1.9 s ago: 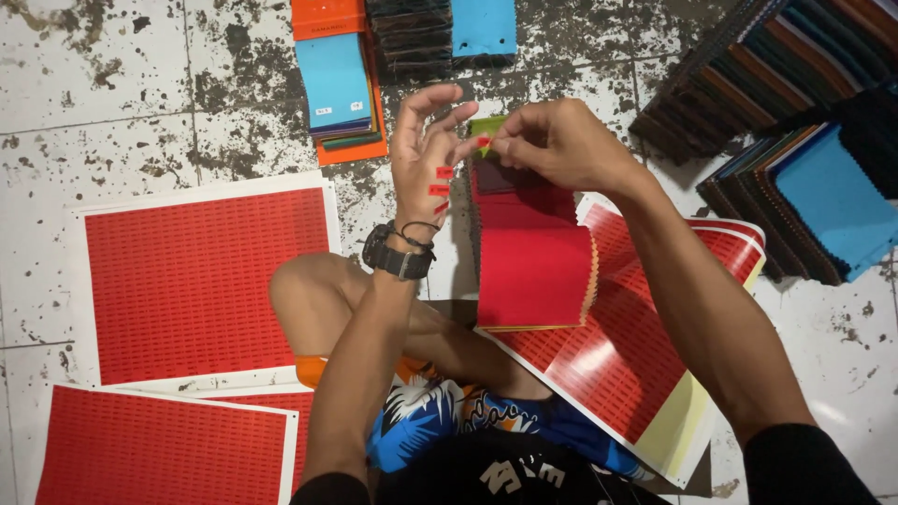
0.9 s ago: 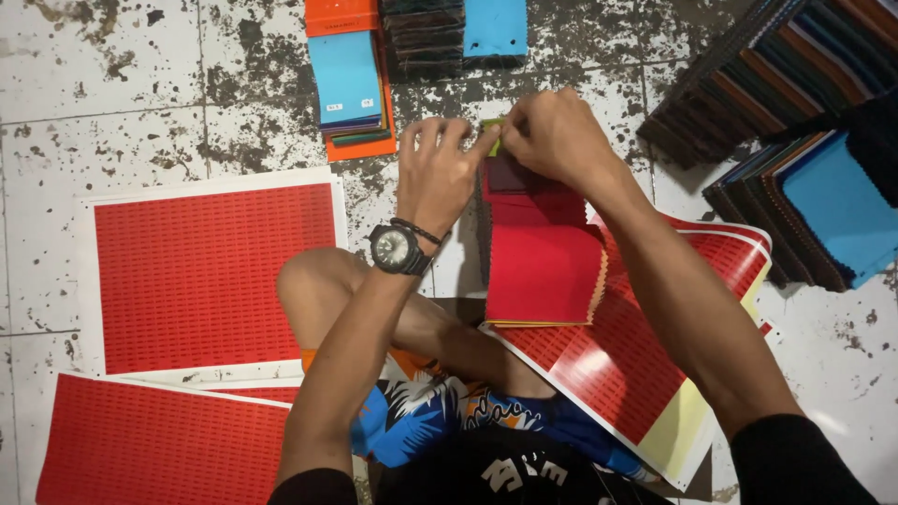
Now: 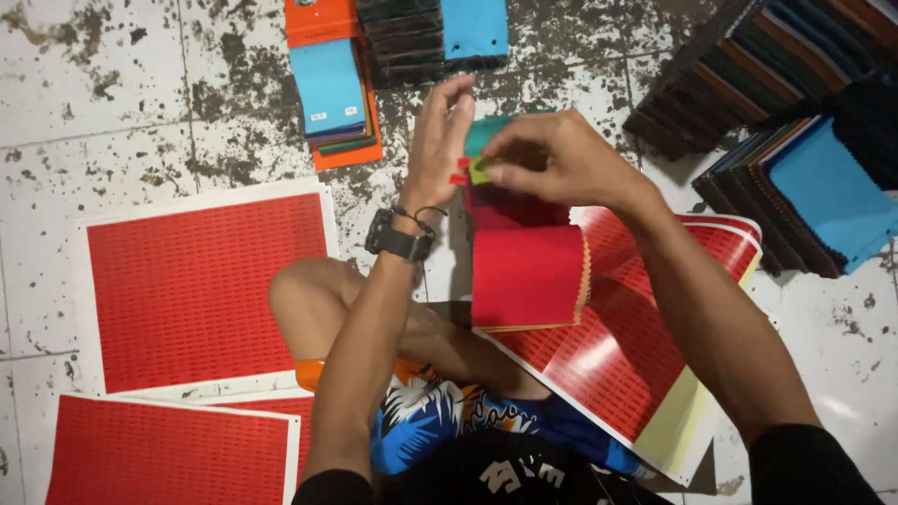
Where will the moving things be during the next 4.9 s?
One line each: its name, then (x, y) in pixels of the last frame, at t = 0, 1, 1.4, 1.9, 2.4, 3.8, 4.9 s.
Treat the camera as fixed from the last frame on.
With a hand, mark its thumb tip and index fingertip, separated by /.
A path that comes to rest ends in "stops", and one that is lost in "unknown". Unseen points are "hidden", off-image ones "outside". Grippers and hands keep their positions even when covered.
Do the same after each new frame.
small red label sticker: (464, 163) (476, 139) (481, 130) hidden hidden hidden hidden
small red label sticker: (459, 180) hidden hidden (437, 183) (478, 161) (482, 130) hidden
left hand: (469, 102)/(473, 75) (466, 145)/(472, 125) (445, 147)/(471, 126) (430, 124)/(440, 98) (464, 80)/(486, 70) (455, 151)/(476, 128) (452, 72)/(471, 62)
right hand: (491, 177)/(485, 164) (485, 130)/(488, 141) (500, 131)/(519, 110) (495, 121)/(519, 129) (492, 160)/(486, 165) (499, 134)/(503, 101) (494, 173)/(494, 171)

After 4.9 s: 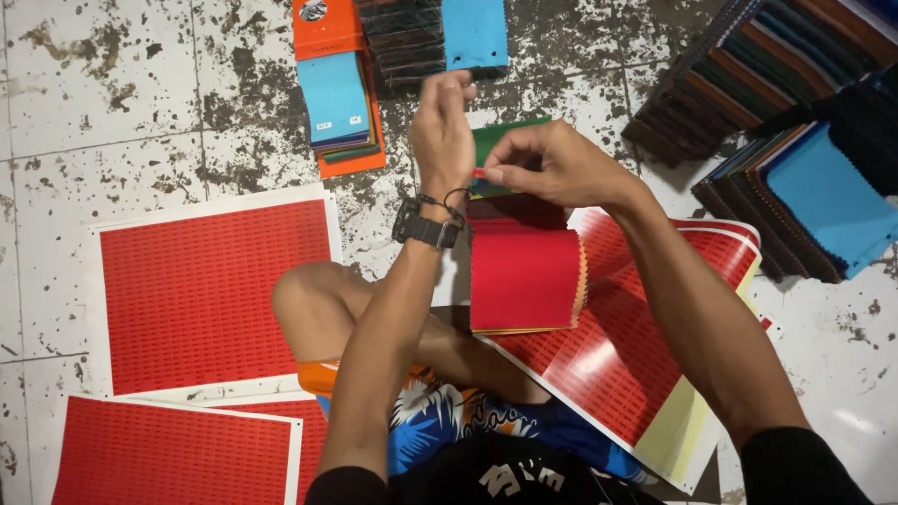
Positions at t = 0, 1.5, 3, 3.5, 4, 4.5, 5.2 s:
small red label sticker: (478, 173) (477, 140) hidden hidden hidden hidden hidden
left hand: (448, 82)/(467, 73) (437, 157)/(457, 126) (454, 174)/(476, 117) (457, 188)/(455, 127) (460, 228)/(451, 205) (463, 231)/(456, 208) (479, 212)/(460, 183)
right hand: (489, 178)/(489, 177) (498, 138)/(504, 128) (517, 176)/(475, 117) (503, 157)/(507, 134) (496, 140)/(509, 140) (510, 153)/(514, 143) (525, 328)/(514, 304)

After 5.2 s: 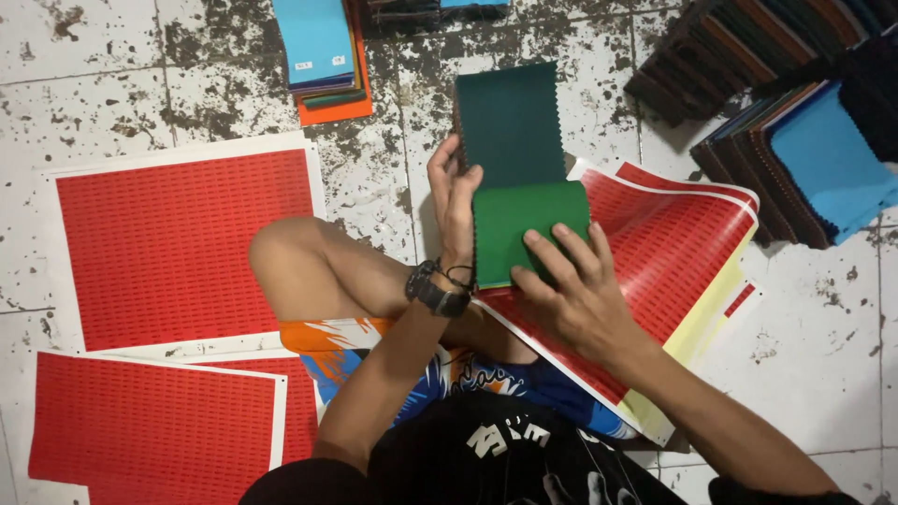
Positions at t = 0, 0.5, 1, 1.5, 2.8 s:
red sticker sheet with wide yellow strip: (634, 288) (634, 288) (634, 288) (634, 288) (724, 300)
left hand: (476, 167)/(455, 135) (465, 189)/(441, 148) (504, 238)/(453, 162) (500, 246)/(450, 161) (706, 365)/(712, 305)
right hand: (519, 291)/(508, 266) (536, 335)/(550, 286) (568, 215)/(574, 141) (564, 207)/(572, 141) (792, 223)/(756, 212)

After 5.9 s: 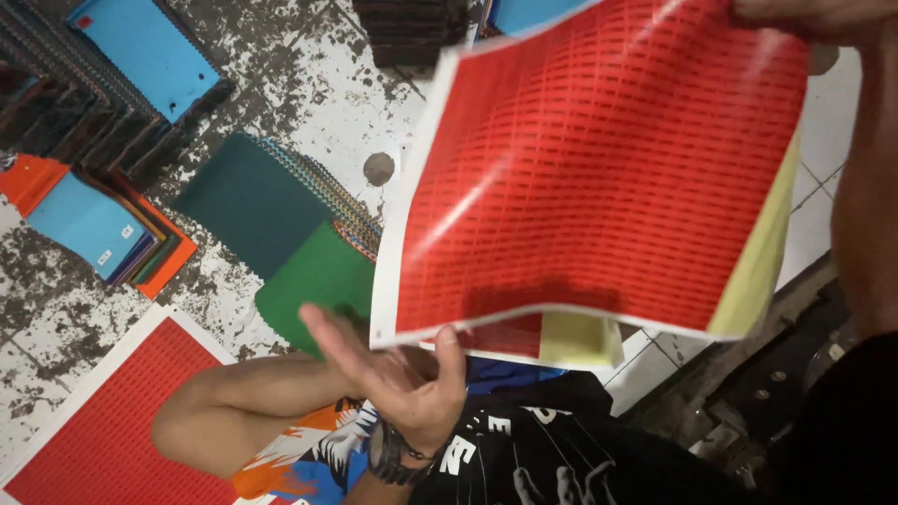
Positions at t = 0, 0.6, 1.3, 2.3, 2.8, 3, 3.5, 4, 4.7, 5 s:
red sticker sheet with narrow yellow strip: (596, 175) (588, 166) (525, 191) (497, 192) (500, 188) (498, 192) (494, 194) (501, 188) stops
left hand: (438, 328)/(325, 329) (575, 276)/(567, 233) (574, 275)/(563, 211) (562, 281)/(574, 237) (554, 276)/(582, 253) (556, 290)/(582, 278) (562, 293)/(580, 282) (591, 288)/(587, 282) (573, 302)/(586, 247) (582, 288)/(572, 233)
right hand: (734, 25)/(715, 9) (665, 41)/(666, 45) unknown

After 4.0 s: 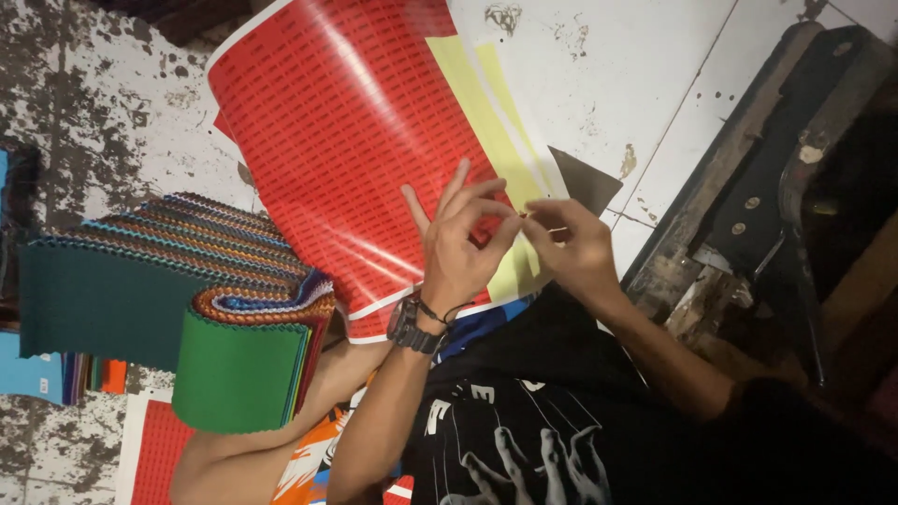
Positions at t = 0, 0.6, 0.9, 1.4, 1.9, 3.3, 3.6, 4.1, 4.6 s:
left hand: (522, 221)/(515, 216) (510, 241)/(499, 178) (512, 226)/(478, 169) (493, 229)/(492, 174) (495, 235)/(530, 184) (502, 211)/(489, 141) (496, 212)/(488, 143) (428, 265)/(334, 225) outside
right hand: (521, 223)/(528, 204) (530, 216)/(531, 207) (524, 228)/(519, 206) (501, 222)/(517, 212) (506, 220)/(517, 210) (499, 223)/(515, 214) (516, 213)/(523, 210) (451, 272)/(439, 231) (115, 382)/(88, 376)

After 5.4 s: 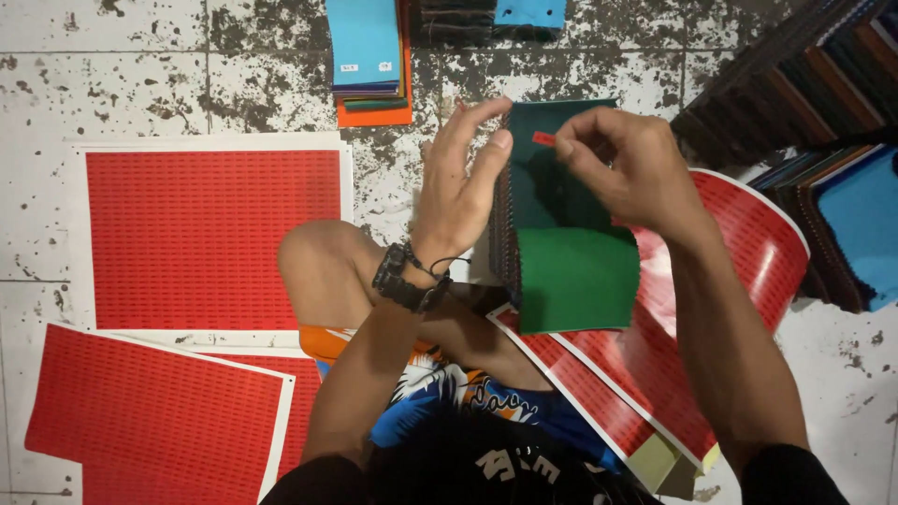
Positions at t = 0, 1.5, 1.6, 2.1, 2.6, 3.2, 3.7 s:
small red label sticker: hidden (494, 94) (503, 108) (529, 120) (528, 116) hidden hidden
left hand: (501, 139)/(520, 121) (471, 140)/(482, 73) (472, 134)/(482, 69) (497, 136)/(503, 71) (484, 131)/(522, 117) (474, 135)/(508, 97) (498, 147)/(500, 71)
right hand: (561, 144)/(561, 151) (541, 104)/(550, 118) (546, 134)/(552, 136) (542, 131)/(541, 139) (536, 117)/(540, 128) (535, 113)/(549, 109) (543, 137)/(531, 120)

